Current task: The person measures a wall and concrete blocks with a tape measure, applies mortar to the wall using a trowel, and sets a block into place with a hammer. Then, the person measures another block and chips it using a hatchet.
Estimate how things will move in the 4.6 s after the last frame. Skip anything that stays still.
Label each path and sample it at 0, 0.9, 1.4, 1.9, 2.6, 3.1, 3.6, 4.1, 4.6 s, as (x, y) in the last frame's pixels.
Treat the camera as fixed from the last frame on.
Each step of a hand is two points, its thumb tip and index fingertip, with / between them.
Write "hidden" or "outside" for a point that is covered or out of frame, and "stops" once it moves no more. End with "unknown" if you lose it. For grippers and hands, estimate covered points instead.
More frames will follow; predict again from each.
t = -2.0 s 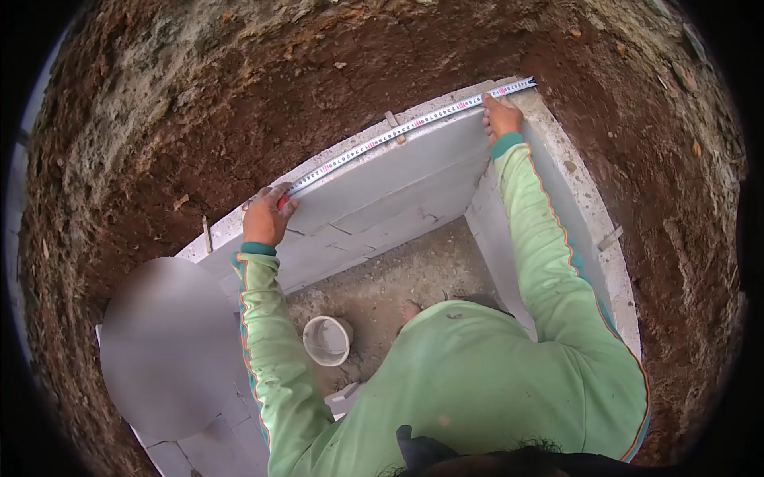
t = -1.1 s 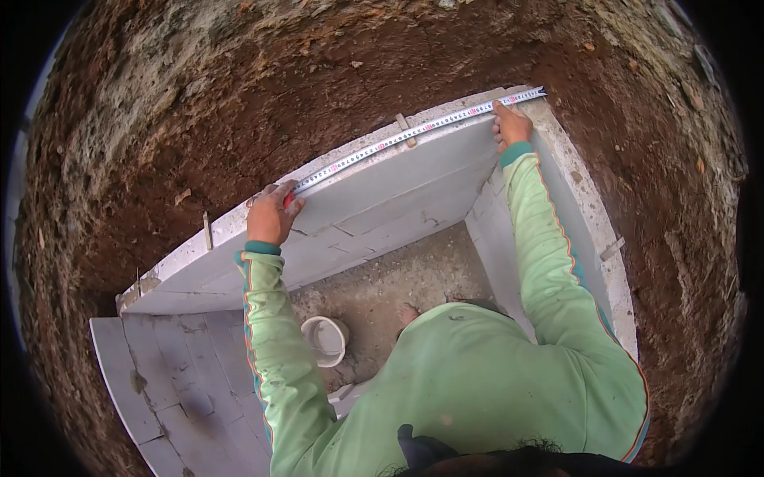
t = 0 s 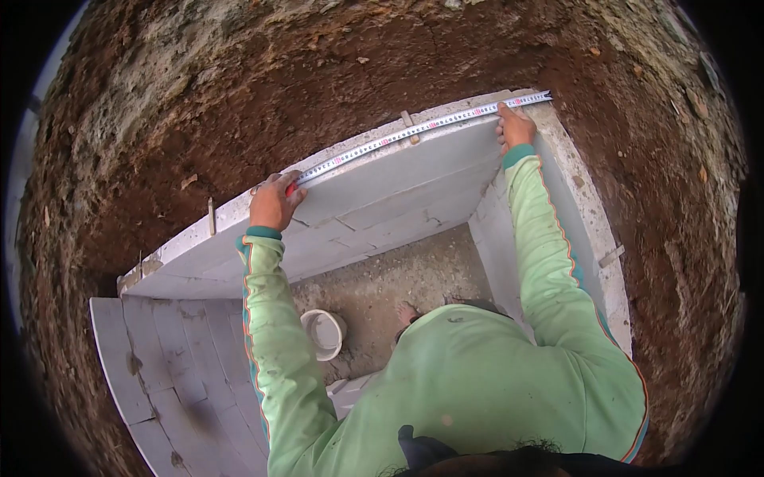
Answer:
red tape measure: (292, 187) (386, 356) (432, 421) (425, 438) (367, 425) (318, 414) (314, 419) (316, 413) (316, 413)
trowel with wooden handle: hidden (323, 446) (323, 446) (323, 445) outside outside outside outside outside
left hand: (302, 191)/(297, 174) (391, 349)/(388, 344) (419, 424)/(425, 417) (415, 449)/(415, 443) (369, 433)/(366, 425) (322, 425)/(321, 419) (318, 423)/(316, 423) (318, 422)/(321, 425) (320, 421)/(324, 424)
right hand: (498, 104)/(498, 112) (420, 160)/(418, 162) (332, 436)/(338, 433) (340, 453)/(341, 446) outside outside outside outside outside

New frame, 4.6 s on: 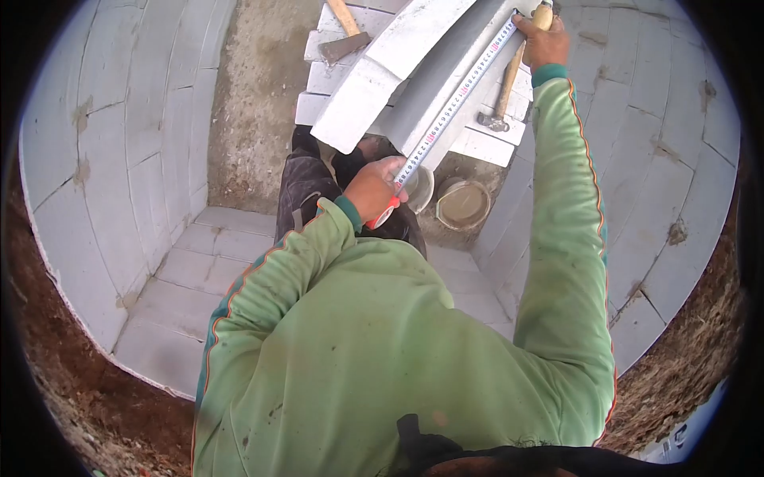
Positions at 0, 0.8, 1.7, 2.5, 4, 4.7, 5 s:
red tape measure: (383, 212) (383, 214) (376, 222) (325, 226) (260, 260) stops
trowel with wooden handle: (543, 13) (550, 31) (592, 79) (536, 32) (540, 35) (545, 33) (548, 34)
left hand: (396, 187)/(406, 166) (398, 184)/(407, 165) (389, 195)/(401, 179) (319, 191)/(328, 186) (256, 239)/(260, 236) stops
right hand: (516, 15)/(531, 10) (579, 80)/(591, 70) (592, 130)/(604, 124) (550, 84)/(564, 77) (555, 81)/(571, 79) stops

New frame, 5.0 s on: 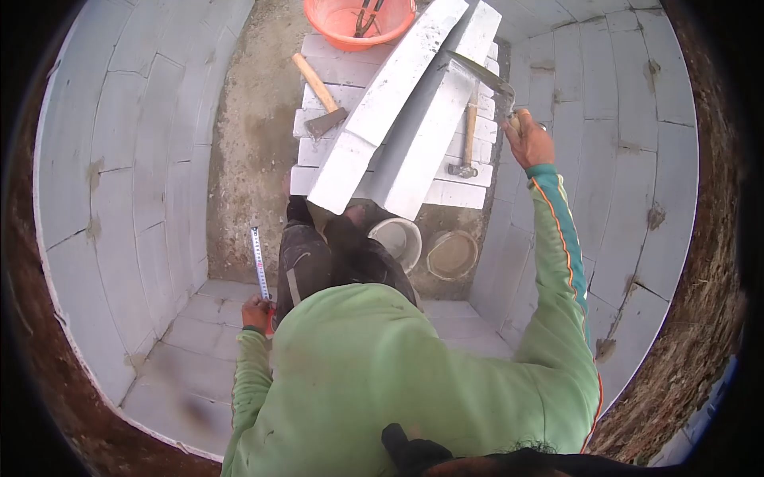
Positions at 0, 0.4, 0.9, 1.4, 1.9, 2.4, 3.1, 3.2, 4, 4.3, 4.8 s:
red tape measure: (270, 318) (269, 319) (270, 321) (271, 321) (269, 317) (268, 313) (269, 308) stops
trowel with wooden handle: (492, 79) (498, 71) (485, 84) (498, 79) (489, 86) (526, 74) (488, 81) (520, 58) (491, 81) (495, 74) (481, 74)
right hand: (506, 118)/(519, 110) (506, 121)/(518, 115) (498, 130)/(512, 124) (502, 122)/(515, 115) (496, 131)/(509, 125) (507, 120)/(517, 116) (515, 118)/(519, 105) (517, 117)/(520, 103) (517, 124)/(518, 112) (509, 119)/(514, 107) (506, 113)/(506, 109)

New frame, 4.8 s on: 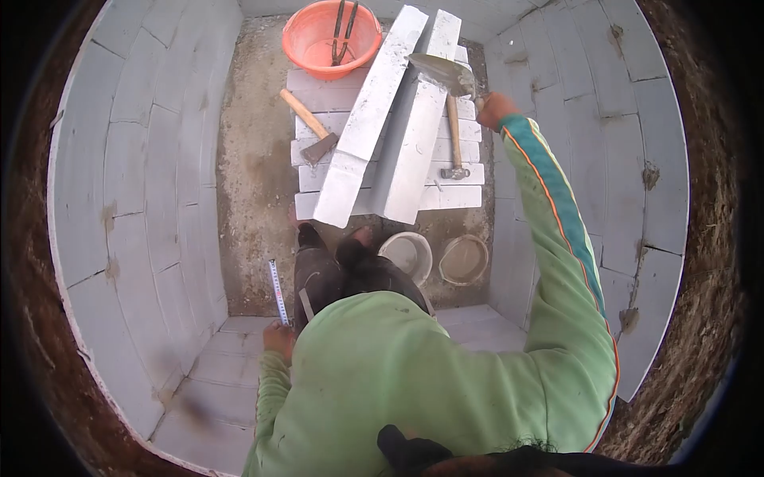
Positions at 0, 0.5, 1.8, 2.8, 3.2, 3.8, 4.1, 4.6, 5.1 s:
red tape measure: (286, 329) (293, 333) (290, 325) (274, 335) (264, 331) (250, 310) (233, 265) hidden hidden
trowel with wooden handle: (451, 78) (457, 77) (457, 78) (448, 129) (456, 81) (385, 132) (488, 175) (383, 328) (392, 324)
left hand: (287, 325)/(291, 329) (294, 331)/(292, 334) (288, 324)/(292, 327) (272, 318)/(275, 318) (261, 311)/(265, 313) (256, 309)/(246, 300) (235, 237)/(235, 242) (320, 115)/(326, 95) (383, 204)/(389, 167)
right hand: (481, 109)/(481, 106) (494, 109)/(493, 100) (492, 107)/(489, 102) (476, 168)/(480, 158) (485, 114)/(488, 97) (412, 176)/(417, 160) (461, 213)/(464, 207) (361, 330)/(359, 335) (372, 324)/(371, 326)

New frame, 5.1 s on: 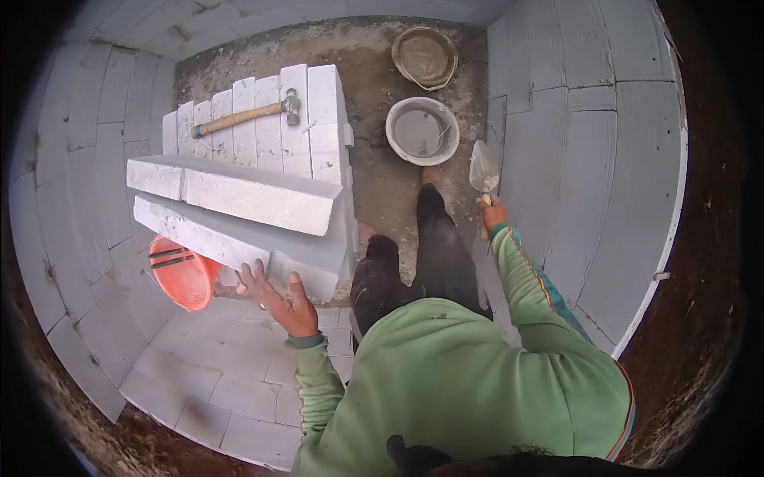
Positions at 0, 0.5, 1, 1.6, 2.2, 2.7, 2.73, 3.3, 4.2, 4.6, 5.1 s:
trowel with wooden handle: (483, 176) (452, 80) (433, 62) (503, 66) (572, 425) (551, 425) (551, 423) (534, 448) (519, 456) (513, 470) (525, 452)
left hand: (293, 274)/(258, 263) (294, 165)/(252, 173) (296, 167)/(258, 164) (290, 183)/(257, 172) (346, 166)/(309, 132) (484, 328)/(504, 307) (482, 330)/(502, 309) (468, 294)/(491, 281) (443, 263)/(463, 253) (444, 270)/(459, 258) (423, 263)/(432, 246)
right hand: (477, 201)/(481, 201) (457, 102)/(463, 97) (427, 78)/(433, 81) (496, 119)/(499, 110) (540, 449)/(542, 444) (529, 426)/(532, 433) (527, 424)/(531, 432) (504, 458)/(513, 461) (510, 446)/(504, 448) (504, 469)/(508, 460) (528, 444)/(530, 438)

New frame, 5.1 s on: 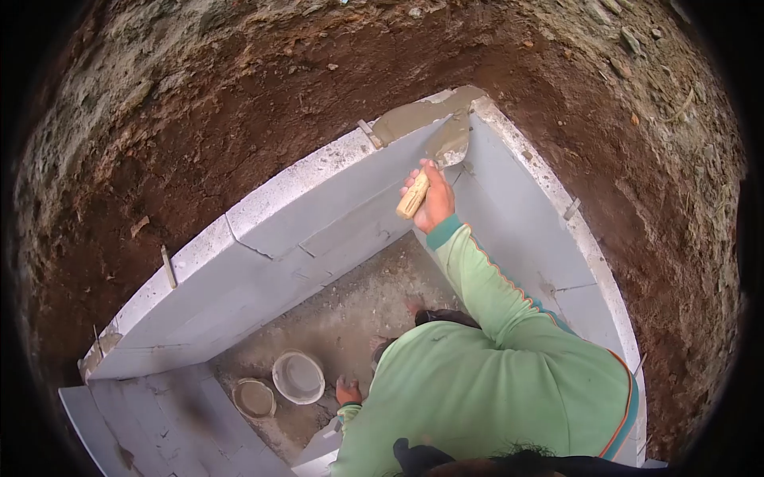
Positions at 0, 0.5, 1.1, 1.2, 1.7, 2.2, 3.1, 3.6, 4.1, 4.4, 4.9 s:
trowel with wooden handle: (445, 148) (351, 167) (369, 212) (366, 185) (332, 207) (305, 188) (351, 176) (322, 210) (282, 216) (335, 199) (332, 192)
left hand: (356, 380)/(343, 375) (368, 378)/(357, 376) (371, 377)/(360, 374) (369, 376)/(358, 373) (376, 386)/(366, 385) (373, 387)/(362, 386) (375, 382)/(363, 380) (376, 383)/(365, 382) (367, 379)/(357, 378) (377, 386)/(365, 384) (371, 373)/(359, 369)
right hand: (429, 164)/(422, 163) (368, 210)/(374, 196) (402, 243)/(400, 247) (397, 198)/(402, 213) (361, 209)/(352, 238) (338, 218)/(346, 207) (374, 232)/(385, 218) (370, 238)/(367, 220) (310, 208)/(314, 229) (375, 211)/(378, 209) (382, 235)/(378, 215)

